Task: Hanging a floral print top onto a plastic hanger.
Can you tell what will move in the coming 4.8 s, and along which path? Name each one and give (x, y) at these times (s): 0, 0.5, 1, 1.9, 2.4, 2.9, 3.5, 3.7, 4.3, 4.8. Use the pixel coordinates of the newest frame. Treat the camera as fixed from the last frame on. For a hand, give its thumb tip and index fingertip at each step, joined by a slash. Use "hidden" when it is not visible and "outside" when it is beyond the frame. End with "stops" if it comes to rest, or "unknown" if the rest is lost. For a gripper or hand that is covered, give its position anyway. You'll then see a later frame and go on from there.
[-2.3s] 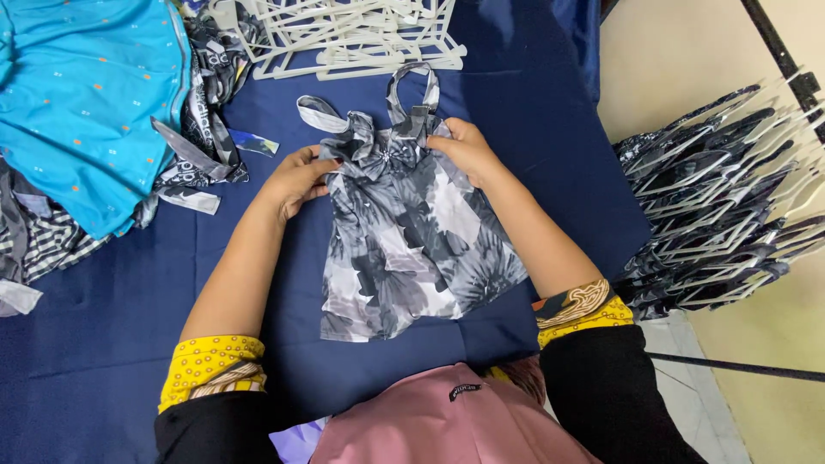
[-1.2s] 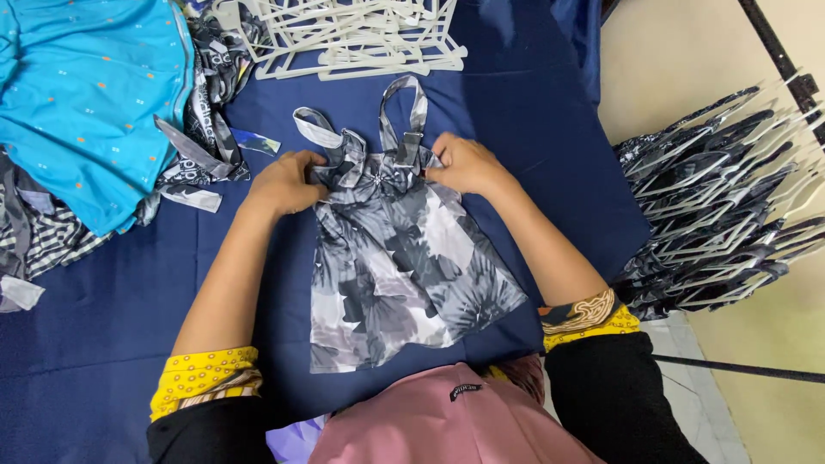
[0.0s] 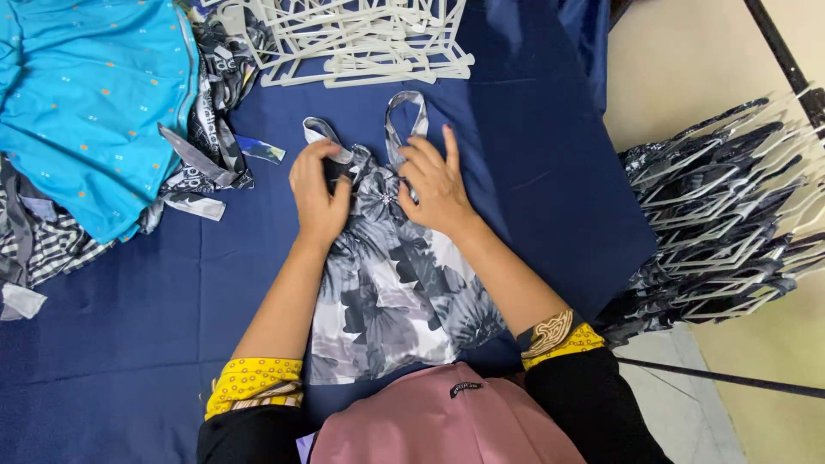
grey floral print top: (391, 271) (393, 269) (399, 270) (390, 266) (389, 270) (391, 268) (399, 266) (402, 263) (398, 253) (400, 254)
left hand: (346, 179)/(346, 152) (375, 198)/(354, 180) (365, 232)/(353, 221) (343, 198)/(325, 209) (369, 207)/(362, 203) (387, 225)/(375, 193) (390, 223)/(380, 191) (392, 222)/(381, 190) (391, 216)/(380, 182) (390, 216)/(380, 180)
right hand: (400, 182)/(403, 176) (391, 188)/(401, 179) (409, 243)/(420, 230) (402, 209)/(405, 167) (400, 214)/(394, 189) (399, 217)/(393, 185) (381, 169)/(373, 159) (384, 117)/(379, 107) (396, 48)/(379, 12) (387, 20)/(382, 15)

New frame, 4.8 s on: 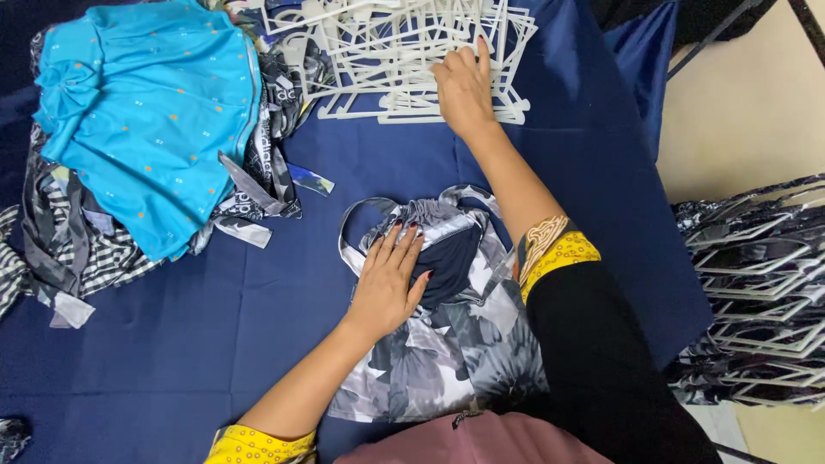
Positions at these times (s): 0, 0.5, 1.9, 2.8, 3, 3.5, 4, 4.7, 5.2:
grey floral print top: (436, 316) (439, 318) (436, 332) stops
white plastic frame hanger: hidden (417, 54) (377, 189) (401, 215) (406, 198) (423, 154) (404, 131) (412, 133) (429, 134)
left hand: (428, 274)/(420, 236) (429, 276)/(420, 238) (389, 227)/(371, 199) (327, 237)/(330, 208) (328, 223)/(333, 197) (328, 233)/(328, 216) (317, 229)/(329, 223) (356, 243)/(347, 251) (353, 238)/(343, 243)
right hand: (437, 71)/(432, 66) (476, 82)/(463, 67) (457, 267)/(438, 252) (484, 201)/(473, 191) (486, 201)/(476, 193) (504, 178)/(494, 171) (479, 153)/(472, 145) (486, 155)/(478, 149) (504, 152)/(497, 145)

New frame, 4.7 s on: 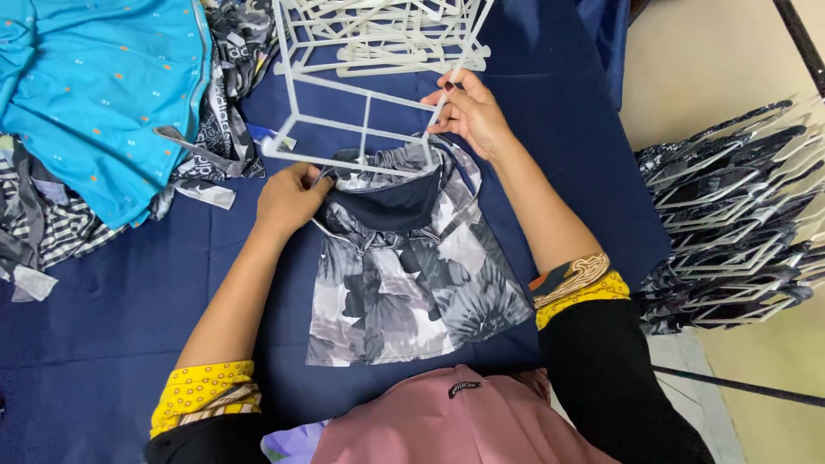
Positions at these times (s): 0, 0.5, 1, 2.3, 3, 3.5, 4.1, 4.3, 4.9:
grey floral print top: (404, 260) (403, 254) (400, 251) (389, 242) (392, 236) (386, 241) stops
white plastic frame hanger: (374, 64) (392, 67) (403, 60) (404, 56) (397, 59) (383, 66) (387, 81) (394, 78) (369, 83)
left hand: (325, 182)/(317, 191) (321, 175)/(312, 180) (305, 164)/(302, 163) (287, 146)/(267, 126) (304, 143)/(292, 122) (304, 153)/(289, 127) (304, 160)/(288, 131) (300, 159)/(284, 129) (293, 140)/(267, 100)
right hand: (448, 85)/(440, 81) (466, 84)/(459, 77) (480, 76)/(476, 71) (487, 73)/(480, 65) (465, 97)/(457, 75) (434, 91)/(458, 55) (343, 149)/(344, 142) (349, 145)/(349, 140) (341, 159)/(342, 157)

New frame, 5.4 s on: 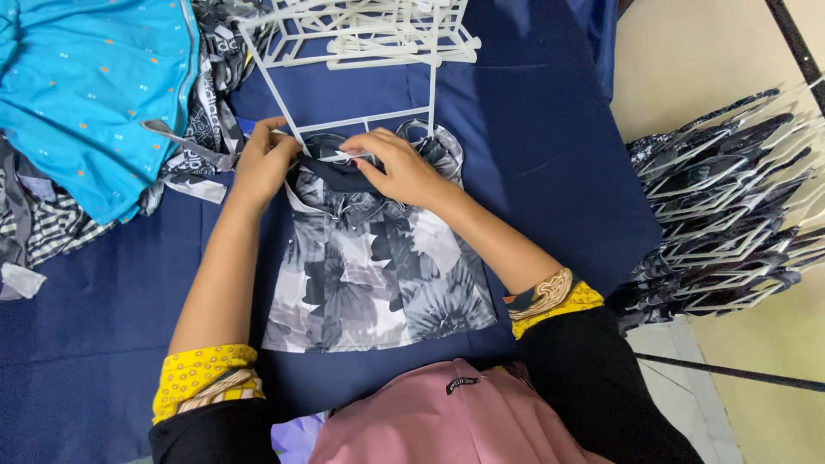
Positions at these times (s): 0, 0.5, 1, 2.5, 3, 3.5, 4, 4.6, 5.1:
grey floral print top: (378, 249) (381, 253) (383, 257) (391, 254) (379, 263) (383, 264) stops
white plastic frame hanger: (358, 101) (358, 103) (363, 110) (375, 124) (385, 152) (385, 160) (386, 146) stops
left hand: (299, 144)/(286, 124) (301, 137)/(303, 127) (299, 138)/(305, 122) (302, 157)/(302, 154) (303, 151)/(290, 134) (319, 155)/(311, 153) (312, 149)/(312, 135) (315, 150)/(316, 134) (305, 141)/(316, 130)
right hand: (358, 163)/(344, 150) (445, 157)/(426, 138) (448, 144)/(440, 136) (369, 154)/(355, 154) (381, 155)/(370, 151) (480, 168)/(484, 165) (494, 92)/(500, 84) (438, 84)/(440, 59) (383, 145)/(386, 143)

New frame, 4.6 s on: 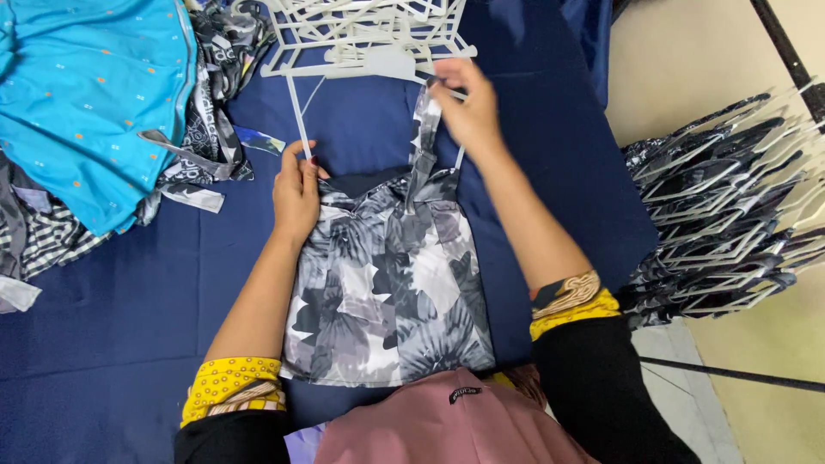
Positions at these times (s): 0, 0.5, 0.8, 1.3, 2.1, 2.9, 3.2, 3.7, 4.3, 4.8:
grey floral print top: (387, 277) (385, 276) (384, 273) (380, 272) (384, 274) (390, 280) (390, 280) (396, 276) (399, 275) (415, 265)
left hand: (312, 161)/(312, 145) (301, 152)/(313, 141) (302, 150)/(316, 140) (300, 181)/(320, 143) (318, 192)/(315, 157) (278, 145)/(272, 130) (294, 129)/(234, 92) (290, 106)/(235, 96) (295, 118)/(262, 100) (301, 104)/(293, 78)
right hand: (434, 93)/(436, 69) (380, 155)/(383, 153) (360, 199)/(368, 168) (368, 185)/(383, 169) (332, 172)/(324, 156) (329, 175)/(331, 169) (328, 178)/(330, 174) (331, 177)/(331, 170) (344, 141)/(353, 124) (429, 134)/(434, 135)

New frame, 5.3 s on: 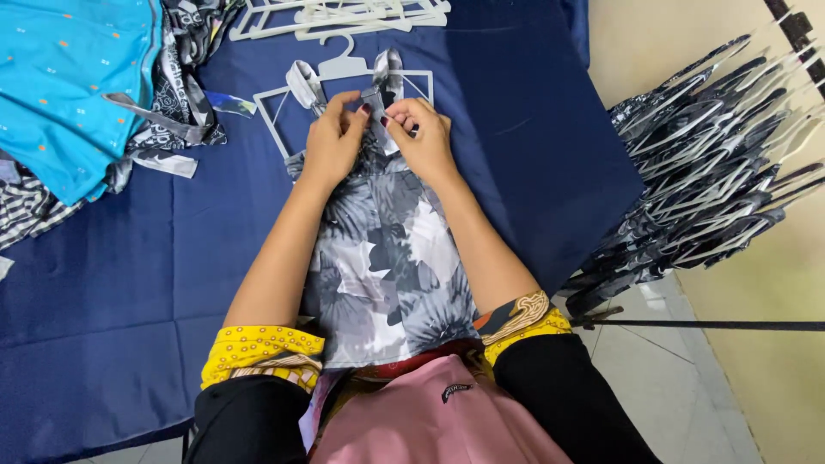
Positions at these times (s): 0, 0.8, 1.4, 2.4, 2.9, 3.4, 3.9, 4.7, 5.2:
right hand: (387, 124)/(387, 115) (386, 102)/(384, 88) (385, 104)/(382, 100) (396, 99)/(391, 92) (388, 109)/(388, 101) (386, 110)/(382, 107) (390, 109)/(399, 113) (386, 119)/(391, 115) (384, 112)/(394, 116)

